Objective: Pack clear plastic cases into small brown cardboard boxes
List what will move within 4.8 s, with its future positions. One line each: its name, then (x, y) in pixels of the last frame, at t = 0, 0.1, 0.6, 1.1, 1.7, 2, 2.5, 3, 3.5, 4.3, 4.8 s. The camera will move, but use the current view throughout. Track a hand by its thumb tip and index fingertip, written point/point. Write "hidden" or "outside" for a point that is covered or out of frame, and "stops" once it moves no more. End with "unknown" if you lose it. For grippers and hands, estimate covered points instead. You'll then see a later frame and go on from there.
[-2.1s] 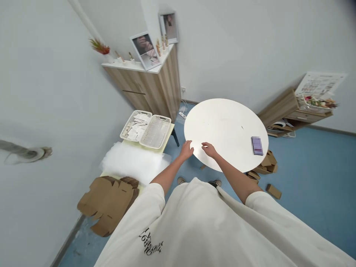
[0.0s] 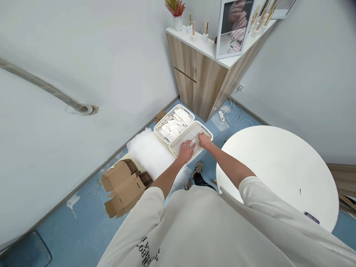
clear plastic hinged case: (197, 138) (197, 139) (202, 140) (227, 170) (257, 199) (261, 202) (264, 203) (263, 202) (254, 192) (258, 196) (259, 195)
left hand: (192, 150)/(196, 144) (192, 150)/(196, 144) (195, 152)/(197, 144) (216, 178)/(220, 169) (247, 201)/(249, 193) (251, 207)/(252, 199) (259, 209)/(264, 205) (263, 210)/(266, 198) (249, 196)/(250, 184) (256, 192)/(255, 189) (256, 191)/(256, 189)
right hand: (201, 142)/(199, 138) (201, 142)/(199, 138) (209, 145)/(206, 142) (233, 181)/(231, 173) (266, 208)/(266, 203) (270, 208)/(270, 203) (270, 215)/(269, 205) (267, 210)/(266, 202) (258, 206)/(256, 197) (265, 203)/(261, 199) (267, 202)/(263, 201)

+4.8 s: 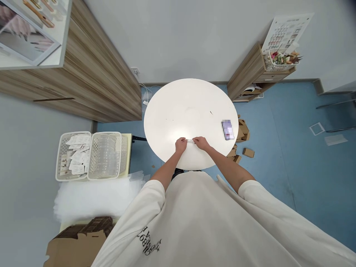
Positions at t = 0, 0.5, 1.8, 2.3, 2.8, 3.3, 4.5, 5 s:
clear plastic hinged case: (190, 141) (190, 141) (190, 138) (189, 132) stops
small white packet: hidden hidden hidden hidden hidden hidden (71, 161) (92, 147)
left hand: (186, 140)/(186, 139) (186, 140)/(186, 139) (190, 148)/(188, 143) (179, 149)/(176, 145) (147, 156)/(145, 152) (103, 169)/(102, 164) (72, 160)/(75, 155) (91, 148)/(96, 146)
right hand: (194, 141)/(192, 142) (194, 144)/(193, 144) (195, 146)/(193, 142) (201, 143)/(198, 141) (176, 145)/(172, 144) (127, 156)/(124, 156) (92, 155)/(90, 155) (105, 145)/(103, 142)

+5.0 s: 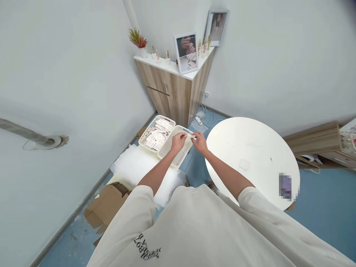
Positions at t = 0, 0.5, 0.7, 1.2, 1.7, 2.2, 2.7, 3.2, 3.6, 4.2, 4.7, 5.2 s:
clear plastic hinged case: (245, 163) (245, 163) (245, 163) (245, 163) (245, 163) (245, 163) (245, 168) (246, 168) (246, 170) (243, 170) (242, 171) (235, 165)
small white packet: (189, 136) (230, 156) (240, 168) (250, 177) (246, 173) (246, 172) (245, 172) (245, 172) (244, 172) (242, 170) (241, 171) (235, 165)
left hand: (186, 136)/(188, 136) (224, 156)/(225, 155) (233, 166)/(235, 165) (245, 181)/(244, 180) (240, 177)/(239, 172) (239, 172)/(238, 167) (242, 167)/(242, 162) (243, 168)/(242, 160) (239, 172)/(240, 166) (237, 184)/(242, 177) (232, 183)/(240, 176) (226, 178)/(234, 169)
right hand: (192, 139)/(191, 135) (231, 159)/(231, 160) (241, 168)/(241, 167) (253, 180)/(251, 177) (250, 175)/(247, 172) (250, 173)/(249, 170) (251, 170)/(250, 166) (257, 165)/(251, 164) (256, 172)/(251, 169) (244, 185)/(242, 175) (244, 186)/(241, 176) (237, 180)/(235, 170)

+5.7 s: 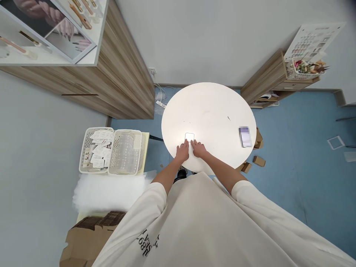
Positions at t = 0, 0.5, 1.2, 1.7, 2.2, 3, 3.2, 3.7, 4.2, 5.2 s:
translucent bubble wrap sheet: hidden hidden hidden hidden (110, 201) (104, 204) (103, 204) (106, 206) (151, 190) (206, 163)
left hand: (186, 153)/(189, 141) (183, 151)/(185, 139) (180, 174)/(181, 162) (170, 196)/(169, 184) (143, 209)/(143, 199) (138, 211)/(140, 204) (138, 211)/(140, 205) (141, 209)/(144, 200) (164, 198)/(166, 187) (203, 176)/(202, 167)
right hand: (194, 151)/(191, 141) (189, 151)/(187, 139) (195, 171)/(192, 157) (191, 182)/(189, 172) (159, 196)/(158, 189) (139, 202)/(137, 196) (136, 202)/(135, 193) (147, 193)/(145, 190) (186, 177)/(183, 170) (223, 156)/(223, 150)

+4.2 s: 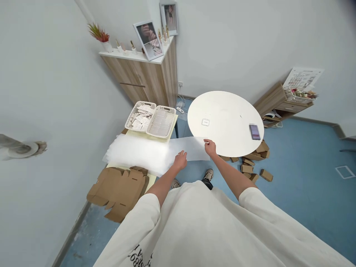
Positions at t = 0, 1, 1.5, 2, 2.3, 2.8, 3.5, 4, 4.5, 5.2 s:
clear plastic hinged case: (205, 122) (205, 122) (205, 122) (205, 122) (205, 122) (205, 122) (205, 122) (205, 122) (205, 121) (215, 120)
small white packet: (205, 122) (205, 122) (205, 122) (205, 122) (205, 122) (205, 122) (205, 122) (205, 122) (205, 121) (215, 120)
translucent bubble wrap sheet: (177, 150) (221, 144) (221, 141) (225, 142) (224, 139) (225, 133) (224, 126) (224, 125) (224, 125) (228, 118)
left hand: (185, 160)/(187, 154) (218, 153)/(217, 148) (218, 151)/(221, 145) (218, 146)/(222, 143) (217, 140)/(221, 136) (223, 137)/(226, 132) (219, 138)/(222, 134) (218, 136)/(221, 131) (211, 127)/(212, 122) (218, 122)/(216, 115)
right hand: (206, 144)/(204, 140) (235, 141)/(235, 138) (231, 145)/(228, 141) (235, 145)/(233, 143) (233, 140)/(231, 137) (238, 140)/(234, 137) (230, 138)/(227, 134) (229, 137)/(225, 134) (224, 137)/(223, 133) (221, 143)/(221, 134)

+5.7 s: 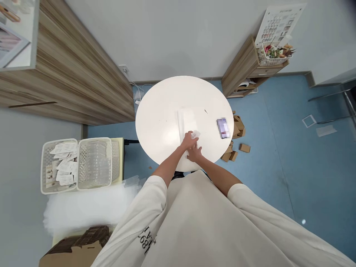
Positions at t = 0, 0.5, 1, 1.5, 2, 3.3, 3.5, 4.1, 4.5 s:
clear plastic hinged case: (195, 135) (188, 141) (189, 142) (188, 143) (188, 141) (189, 145) (189, 144) (189, 140) (188, 137)
small white packet: (195, 135) (188, 141) (189, 142) (188, 143) hidden hidden hidden hidden hidden
left hand: (197, 138)/(192, 133) (188, 147)/(187, 138) (188, 148)/(190, 139) (184, 148)/(184, 141) (187, 149)/(190, 148) (187, 149)/(189, 143) (188, 149)/(189, 143) (186, 142)/(187, 142) (185, 139)/(186, 135)
right hand: (187, 157)/(186, 146) (195, 156)/(193, 147) (198, 156)/(196, 153) (197, 152)/(197, 152) (196, 141)/(196, 141) (193, 149)/(189, 145) (194, 148)/(189, 143) (190, 142)/(191, 143) (191, 140)/(191, 135)

